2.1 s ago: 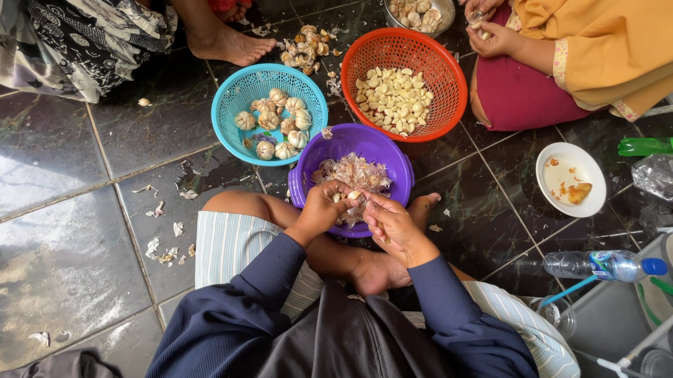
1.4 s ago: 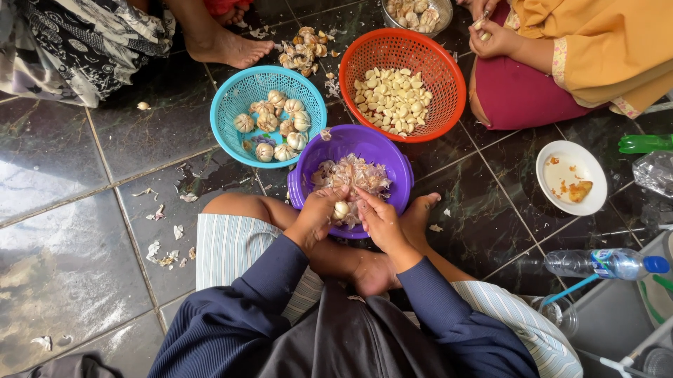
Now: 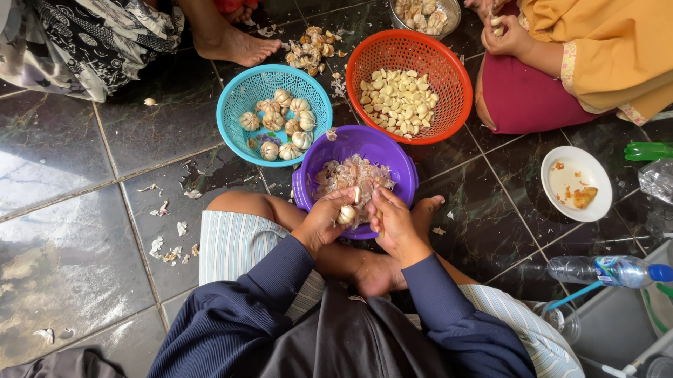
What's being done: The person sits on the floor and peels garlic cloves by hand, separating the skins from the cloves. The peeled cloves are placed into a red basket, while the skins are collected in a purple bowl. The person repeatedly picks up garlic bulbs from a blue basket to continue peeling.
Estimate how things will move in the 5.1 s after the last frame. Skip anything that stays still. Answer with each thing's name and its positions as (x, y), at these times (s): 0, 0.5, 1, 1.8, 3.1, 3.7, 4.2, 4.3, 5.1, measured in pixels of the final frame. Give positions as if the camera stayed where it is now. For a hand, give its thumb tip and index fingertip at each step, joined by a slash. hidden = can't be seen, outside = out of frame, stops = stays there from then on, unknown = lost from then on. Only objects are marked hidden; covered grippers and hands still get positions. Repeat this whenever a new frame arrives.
small wooden-handled knife: hidden (387, 225) (386, 225) (385, 227) (378, 219) (375, 227) (372, 234) (373, 235) hidden

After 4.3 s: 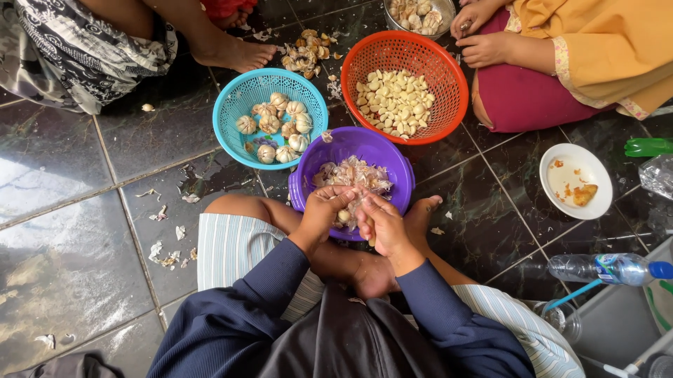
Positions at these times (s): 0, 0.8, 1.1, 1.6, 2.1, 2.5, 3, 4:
partial garlic bulb: (343, 215) hidden hidden hidden (337, 210) (339, 212) (388, 113) hidden
left hand: (353, 190)/(353, 190) (352, 193)/(351, 189) (352, 193)/(352, 189) (350, 193)/(351, 188) (345, 188)/(348, 183) (348, 186)/(350, 180) (380, 86)/(379, 90) (305, 167)/(294, 161)
right hand: (365, 198)/(361, 185) (371, 202)/(363, 189) (370, 204)/(362, 191) (368, 201)/(359, 190) (364, 200)/(359, 186) (370, 197)/(366, 184) (370, 209)/(374, 189) (388, 191)/(396, 185)

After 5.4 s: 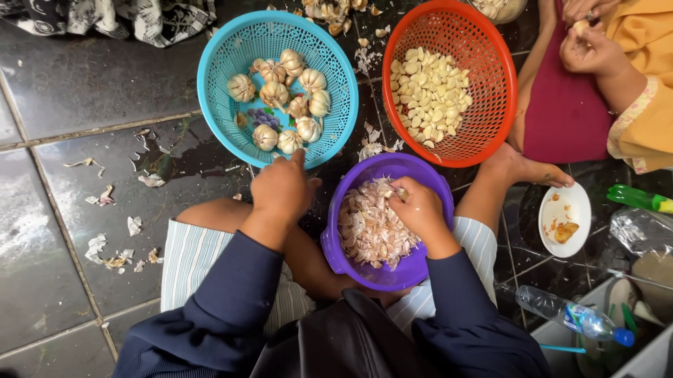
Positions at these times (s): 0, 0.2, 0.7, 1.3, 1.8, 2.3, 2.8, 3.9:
blue plastic basket: (278, 89) (278, 89) (274, 91) (275, 91) (277, 95) (222, 111) (269, 136) (275, 138)
small wooden-handled knife: hidden hidden (464, 175) (362, 188) (281, 198) hidden hidden (361, 48)
garlic clove: (400, 193) (399, 205) (441, 153) hidden hidden hidden hidden hidden
pale garlic clove: hidden (289, 194) (289, 194) hidden hidden (417, 148) hidden hidden
left hand: (320, 183)/(300, 157) (294, 173)/(280, 155) (294, 156)/(273, 145) (227, 120)/(203, 113) (218, 133)/(200, 125) (132, 147)/(127, 112) (183, 143)/(183, 124) (198, 138)/(190, 116)
right hand: (394, 200)/(391, 189) (407, 207)/(395, 183) (454, 158)/(454, 148) (292, 204)/(296, 206) (296, 209)/(293, 200) (402, 147)/(401, 130) (324, 59)/(323, 46) (344, 36)/(341, 34)

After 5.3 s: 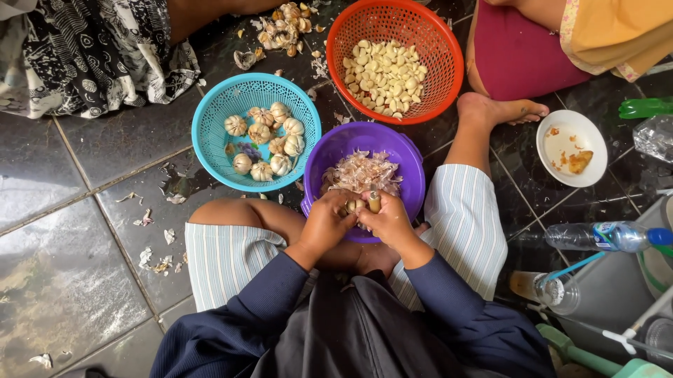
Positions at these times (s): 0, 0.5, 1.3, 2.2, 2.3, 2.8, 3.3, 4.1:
small wooden-handled knife: (374, 201) (380, 218) hidden hidden hidden hidden hidden hidden
partial garlic bulb: (352, 207) (349, 208) (339, 218) hidden hidden hidden (342, 220) hidden
left hand: (361, 214)/(359, 199) (367, 206)/(366, 190) (350, 195)/(349, 194) (355, 204)/(353, 203) (356, 205)/(355, 204) (351, 200)/(351, 199) (353, 197)/(357, 193) (355, 195)/(356, 196)
right hand: (357, 212)/(358, 198) (372, 203)/(363, 192) (373, 204)/(364, 185) (361, 202)/(352, 193) (361, 201)/(351, 195) (359, 198)/(350, 192) (376, 191)/(368, 186) (369, 203)/(359, 191)

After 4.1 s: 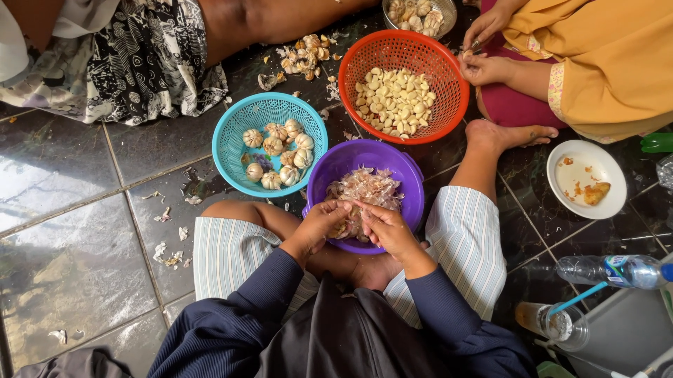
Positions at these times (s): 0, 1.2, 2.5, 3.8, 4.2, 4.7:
partial garlic bulb: hidden (339, 226) (336, 211) (385, 135) (368, 200) (359, 220)
left hand: (352, 205)/(354, 207) (349, 205)/(352, 210) (352, 208)/(345, 200) (391, 133)/(383, 102) (379, 213)/(379, 188) (369, 213)/(368, 206)
right hand: (364, 213)/(356, 201) (360, 211)/(353, 199) (359, 214)/(354, 200) (393, 194)/(393, 184) (369, 203)/(373, 199) (369, 209)/(371, 208)

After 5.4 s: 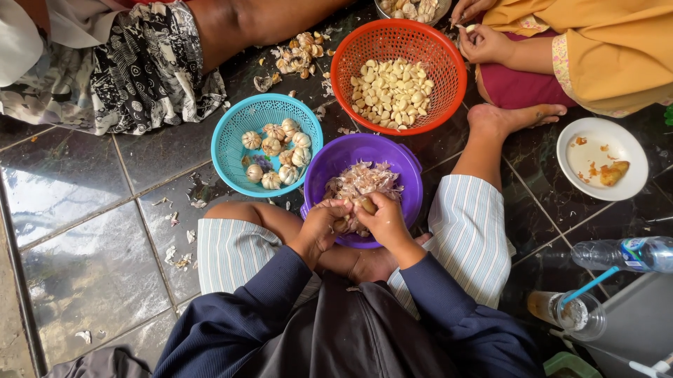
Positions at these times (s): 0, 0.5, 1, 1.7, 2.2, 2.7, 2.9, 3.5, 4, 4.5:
left hand: (354, 204)/(350, 203) (338, 194)/(348, 199) (344, 196)/(346, 200) (347, 201)/(347, 201) (347, 199)/(347, 195) (345, 200)/(350, 200) (344, 199)/(345, 204) (346, 202)/(348, 203) (349, 202)/(347, 200) (353, 202)/(350, 191)
right hand: (354, 208)/(359, 200) (349, 206)/(352, 198) (354, 209)/(348, 193) (359, 205)/(352, 195) (359, 201)/(352, 193) (365, 202)/(360, 185) (357, 212)/(348, 195) (376, 198)/(372, 181) (363, 204)/(358, 194) (363, 203)/(357, 195)

